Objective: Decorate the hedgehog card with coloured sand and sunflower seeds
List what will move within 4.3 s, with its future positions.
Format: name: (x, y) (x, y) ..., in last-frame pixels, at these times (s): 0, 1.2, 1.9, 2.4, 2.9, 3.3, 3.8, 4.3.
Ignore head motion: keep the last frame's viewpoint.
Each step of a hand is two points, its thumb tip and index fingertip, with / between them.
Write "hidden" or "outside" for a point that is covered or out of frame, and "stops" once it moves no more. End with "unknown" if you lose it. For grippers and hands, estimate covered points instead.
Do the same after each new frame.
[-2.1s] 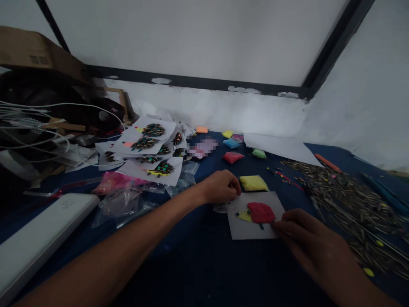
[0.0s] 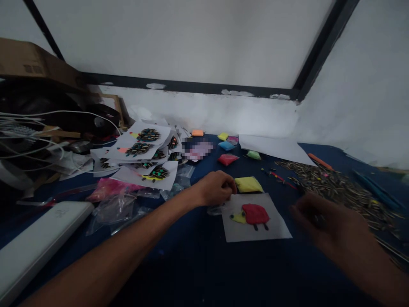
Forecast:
white hedgehog card: (253, 217) (253, 217) (256, 217) (256, 215) (267, 216) stops
small clear bag with dark contents: (216, 210) (265, 176) (255, 164) stops
dark-handled craft tool: (311, 208) (311, 208) (311, 208) (311, 208) (311, 208) (297, 204) (291, 209) (291, 209)
left hand: (228, 192)/(236, 196) (263, 178)/(254, 174) (226, 198)/(228, 199) (228, 194)/(235, 198) (238, 187)/(244, 190) (232, 189)/(245, 180) (234, 196)/(235, 199) (242, 199)/(243, 200)
right hand: (291, 207)/(299, 220) (264, 174)/(270, 192) (256, 163)/(255, 165) (271, 168)/(264, 158) unknown

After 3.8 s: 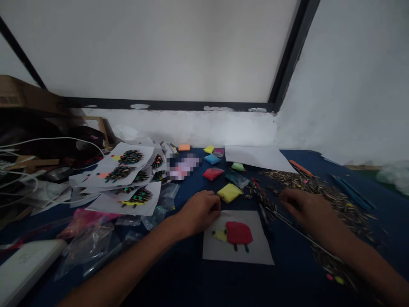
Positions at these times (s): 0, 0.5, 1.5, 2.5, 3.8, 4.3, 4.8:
striped sunflower seed: hidden hidden (264, 210) (242, 221) hidden (238, 226) (238, 226)
left hand: (217, 212)/(218, 215) (224, 215)/(226, 216) (228, 213)/(233, 217) (227, 216)/(238, 219) stops
right hand: (283, 199)/(278, 203) (288, 216)/(292, 223) (265, 211)/(266, 215) (250, 218)/(242, 226) (245, 223)/(233, 230) (255, 199)/(247, 200) (248, 195)/(243, 197)

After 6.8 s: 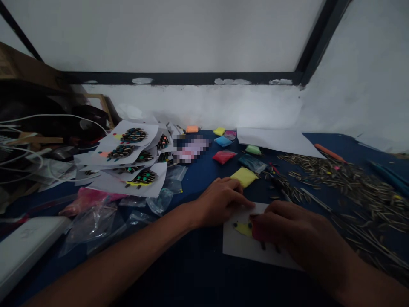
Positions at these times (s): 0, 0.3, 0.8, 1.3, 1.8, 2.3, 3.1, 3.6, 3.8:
right hand: (272, 222)/(261, 230) (286, 197)/(275, 200) (280, 193)/(273, 199) (274, 220)/(260, 226) (263, 227)/(259, 231) (269, 226)/(262, 233) (281, 192)/(269, 193) (268, 227)/(259, 234) (267, 228)/(257, 233)

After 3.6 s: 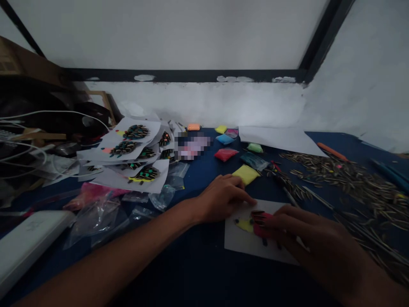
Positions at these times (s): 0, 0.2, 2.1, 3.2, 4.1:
right hand: (270, 223)/(261, 230) (268, 224)/(258, 229) (305, 191)/(291, 195) (271, 229)/(259, 235) (273, 228)/(265, 236)

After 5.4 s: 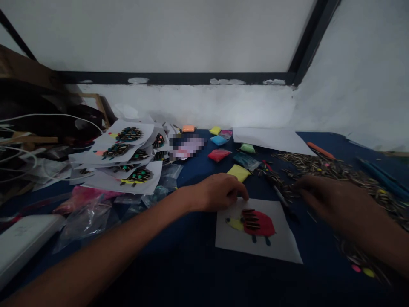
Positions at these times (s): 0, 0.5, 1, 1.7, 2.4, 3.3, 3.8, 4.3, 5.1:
striped sunflower seed: hidden hidden hidden hidden hidden hidden hidden (272, 213) (261, 214)
right hand: (300, 189)/(294, 192) (304, 190)/(300, 196) (294, 195)/(286, 195) unknown

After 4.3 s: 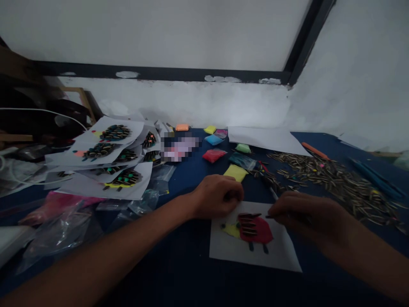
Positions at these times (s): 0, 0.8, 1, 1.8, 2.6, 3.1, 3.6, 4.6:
striped sunflower seed: (269, 217) (257, 218) stops
right hand: (274, 213)/(273, 220) (264, 216)/(254, 225) (266, 214)/(257, 219) (294, 194)/(291, 200) unknown

